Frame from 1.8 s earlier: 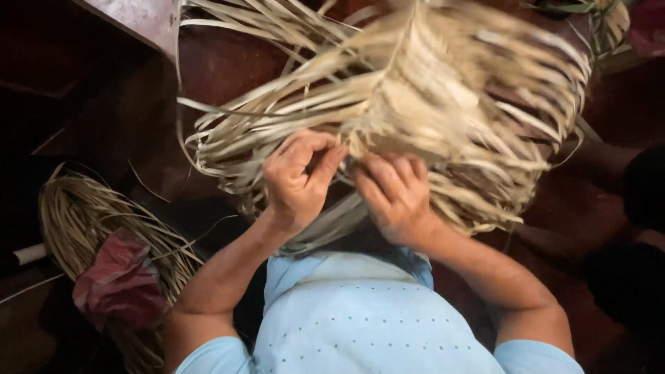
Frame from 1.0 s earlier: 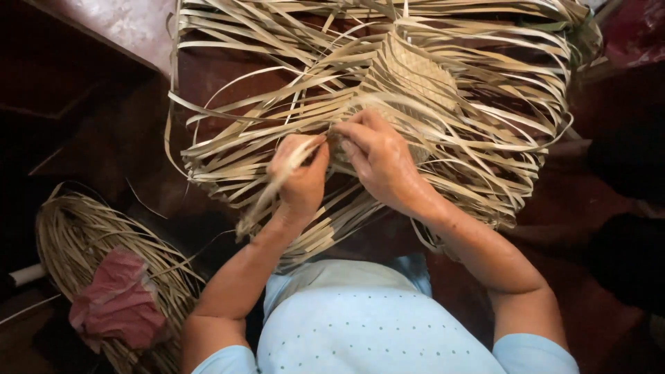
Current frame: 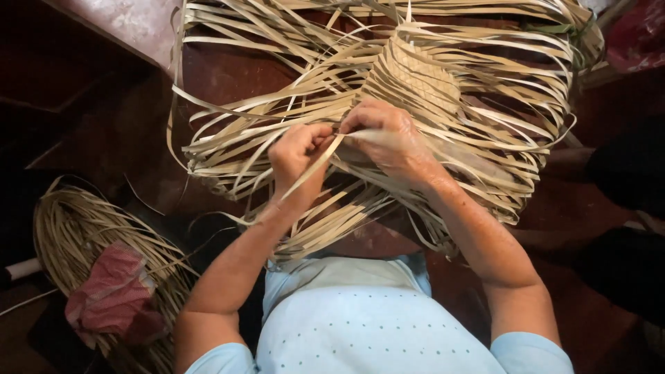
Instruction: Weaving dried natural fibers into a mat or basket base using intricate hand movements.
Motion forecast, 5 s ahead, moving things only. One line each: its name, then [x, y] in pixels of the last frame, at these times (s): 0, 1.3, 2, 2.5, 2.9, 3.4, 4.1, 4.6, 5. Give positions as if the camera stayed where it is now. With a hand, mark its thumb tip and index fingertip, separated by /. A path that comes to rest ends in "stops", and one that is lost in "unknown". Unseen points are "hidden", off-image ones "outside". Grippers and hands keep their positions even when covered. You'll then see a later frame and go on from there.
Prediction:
partly woven palm-fiber mat with loose strands: [400, 112] [395, 127] stops
left hand: [333, 134]/[329, 137] [307, 149]/[314, 150] [113, 160]/[83, 168] [328, 155]/[316, 152] [325, 158]/[322, 161] [328, 162]/[327, 165] [321, 154]/[319, 155] [321, 154]/[318, 161] [327, 153]/[313, 167]
right hand: [345, 141]/[342, 136] [353, 103]/[337, 79] [352, 138]/[334, 122] [344, 184]/[356, 182] [338, 173]/[344, 173] [340, 170]/[345, 174] [329, 142]/[336, 144] [319, 158]/[331, 162] [339, 184]/[353, 181]

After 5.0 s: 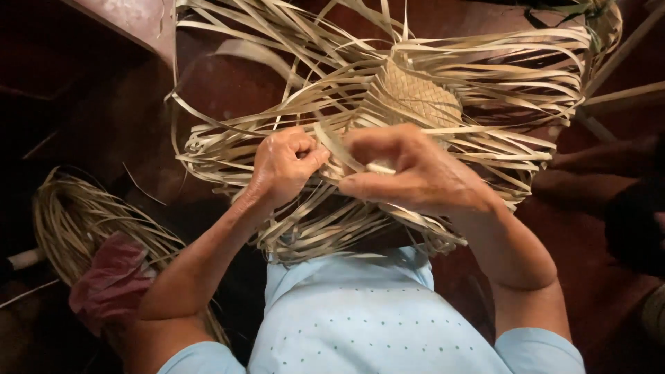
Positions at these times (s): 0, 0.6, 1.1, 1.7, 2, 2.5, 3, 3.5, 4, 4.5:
left hand: [327, 152]/[312, 166] [330, 151]/[319, 162] [334, 156]/[317, 167] [329, 153]/[321, 159] [329, 156]/[320, 159] [322, 152]/[316, 161] [331, 144]/[307, 169] [347, 150]/[337, 145] [334, 148]/[326, 154] [334, 138]/[324, 149]
right hand: [339, 190]/[354, 187] [343, 170]/[358, 174] [343, 171]/[363, 181] [347, 173]/[342, 166] [356, 150]/[340, 134] [351, 176]/[349, 151] [354, 189]/[357, 193] [350, 191]/[356, 198] [339, 158]/[332, 134] [336, 161]/[336, 147]

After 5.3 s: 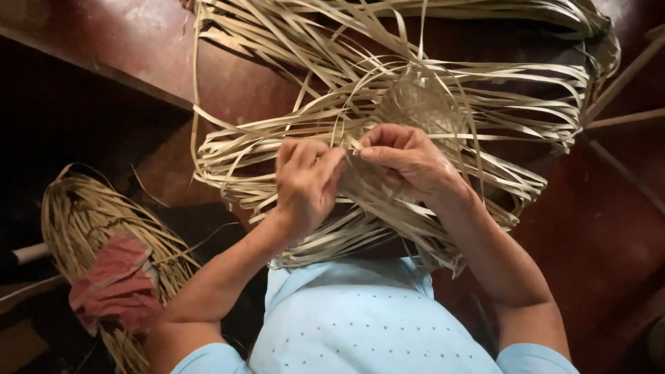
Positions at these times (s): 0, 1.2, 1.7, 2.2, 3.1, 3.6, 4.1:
left hand: [346, 159]/[344, 156] [323, 151]/[313, 134] [329, 160]/[322, 156] [330, 158]/[327, 163] [331, 160]/[340, 162] [339, 158]/[344, 160] [345, 159]/[345, 165]
right hand: [361, 154]/[363, 151] [355, 195]/[362, 175] [354, 204]/[352, 192] [337, 155]/[334, 142] [336, 169]/[336, 171] [356, 178]/[345, 176] [343, 179]/[349, 184]

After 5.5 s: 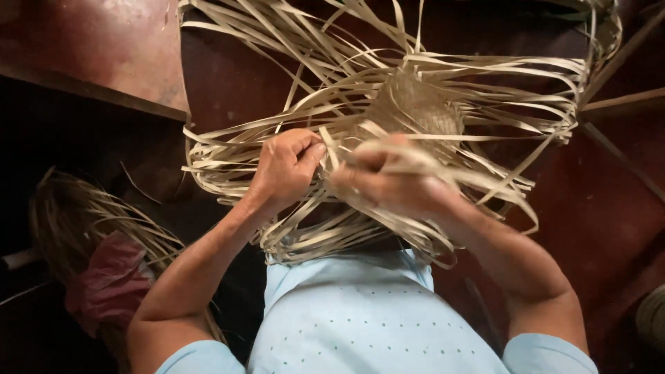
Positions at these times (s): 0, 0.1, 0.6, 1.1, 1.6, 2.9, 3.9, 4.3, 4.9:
left hand: [324, 148]/[324, 158] [327, 148]/[324, 158] [336, 152]/[326, 161] [337, 155]/[324, 170] [334, 150]/[320, 168] [326, 82]/[319, 81] [303, 196]/[302, 199] [323, 173]/[323, 173] [328, 165]/[324, 174]
right hand: [338, 174]/[361, 189] [331, 183]/[361, 193] [358, 172]/[365, 173] [352, 171]/[365, 199] [361, 162]/[345, 156] [350, 205]/[348, 195] [348, 194]/[328, 167] [345, 194]/[336, 188] [608, 114]/[631, 125]

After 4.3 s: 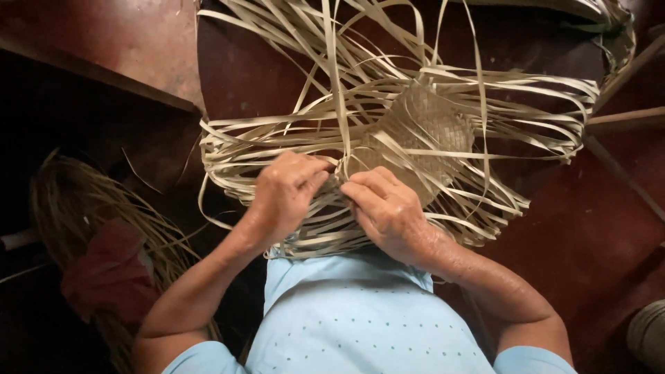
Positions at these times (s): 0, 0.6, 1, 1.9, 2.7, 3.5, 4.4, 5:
partly woven palm-fiber mat with loose strands: [412, 148] [407, 147] [411, 147] [414, 168] [412, 168] [434, 122] [450, 107] [452, 106]
left hand: [329, 175]/[329, 174] [334, 167]/[329, 176] [334, 164]/[326, 178] [296, 219]/[367, 208] [253, 1]/outside [388, 143]/[365, 130] [395, 139]/[384, 142] [394, 145]/[379, 150]
right hand: [349, 198]/[341, 191] [620, 131]/[642, 144] [338, 241]/[369, 165] [399, 261]/[397, 249] [385, 264]/[373, 253] [379, 201]/[377, 190] [415, 188]/[399, 172] [409, 151]/[410, 140]

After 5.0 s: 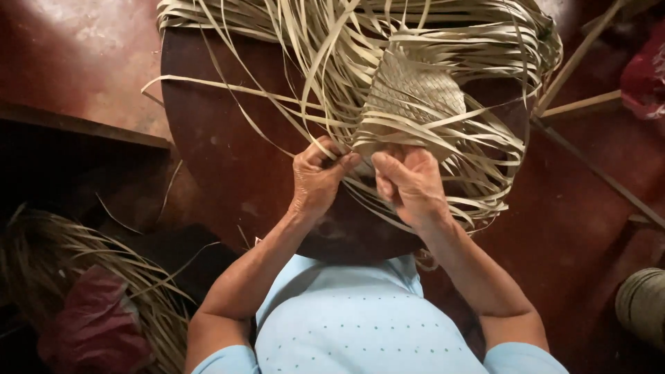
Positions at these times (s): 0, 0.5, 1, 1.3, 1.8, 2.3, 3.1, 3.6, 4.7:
left hand: [361, 154]/[348, 160] [360, 159]/[350, 159] [356, 153]/[344, 149] [351, 147]/[343, 145] [350, 157]/[345, 146] [347, 165]/[341, 156] [318, 144]/[299, 127] [333, 154]/[332, 153] [335, 157]/[335, 153]
right hand: [374, 157]/[375, 147] outside [352, 156]/[344, 132] [355, 163]/[349, 149] [357, 154]/[349, 148] [355, 154]/[345, 148] [362, 156]/[362, 147] [356, 179]/[355, 180] [350, 179]/[348, 179]

